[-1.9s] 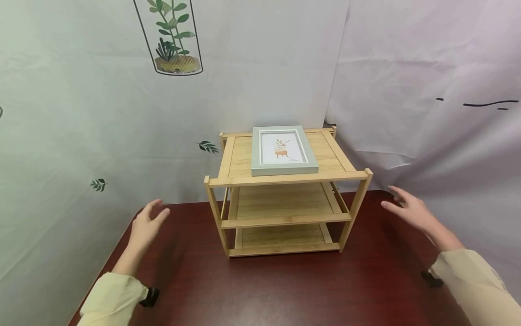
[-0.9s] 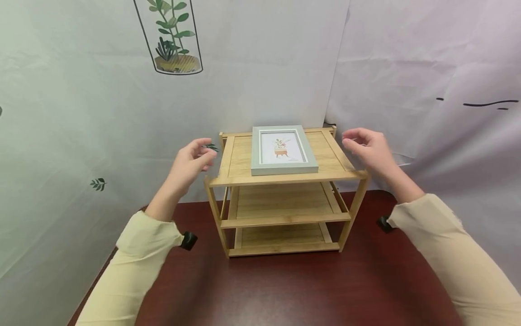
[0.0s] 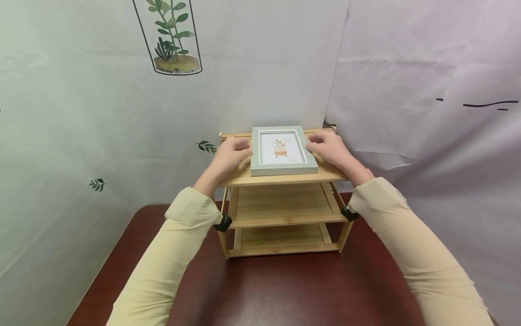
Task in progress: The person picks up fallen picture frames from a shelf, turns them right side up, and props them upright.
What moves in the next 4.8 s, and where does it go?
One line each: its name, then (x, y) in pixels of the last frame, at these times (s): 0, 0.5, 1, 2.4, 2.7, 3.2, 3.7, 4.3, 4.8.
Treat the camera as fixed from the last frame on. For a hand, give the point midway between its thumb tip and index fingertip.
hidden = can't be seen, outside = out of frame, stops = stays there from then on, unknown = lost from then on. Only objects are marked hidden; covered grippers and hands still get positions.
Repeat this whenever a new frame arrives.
pale green picture frame: (282, 149) (281, 149) (281, 149) (282, 127) (282, 124) (284, 124) stops
left hand: (247, 144) (251, 146) (250, 147) (249, 135) (248, 134) (246, 136) (247, 137) (253, 140) (259, 143)
right hand: (306, 141) (304, 142) (304, 142) (309, 123) (312, 122) (315, 125) (315, 126) (313, 122) (307, 119)

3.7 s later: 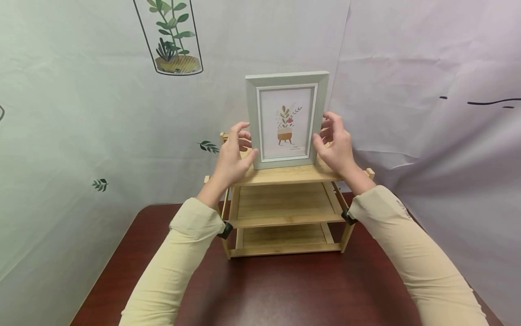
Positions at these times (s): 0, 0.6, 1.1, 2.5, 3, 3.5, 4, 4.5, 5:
left hand: (248, 136) (255, 139) (261, 142) (263, 144) (264, 144) (273, 144) (264, 147) (265, 154) (257, 149)
right hand: (317, 124) (314, 120) (309, 117) (258, 83) (256, 85) (265, 85) stops

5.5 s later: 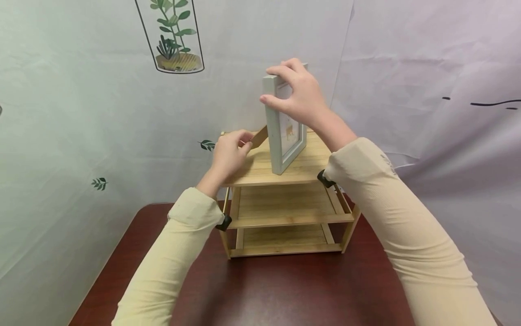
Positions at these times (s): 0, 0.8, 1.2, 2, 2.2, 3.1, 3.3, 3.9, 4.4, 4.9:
pale green picture frame: (287, 122) (274, 123) (273, 123) (274, 120) (273, 120) (274, 120) (275, 121) (275, 121) (277, 122) (279, 122)
left hand: (248, 139) (238, 139) (236, 141) (235, 129) (238, 123) (261, 134) (256, 134) (246, 131) stops
right hand: (261, 82) (239, 86) (235, 88) (274, 72) (287, 84) (291, 104) (294, 106) (302, 117) (308, 127) (311, 131)

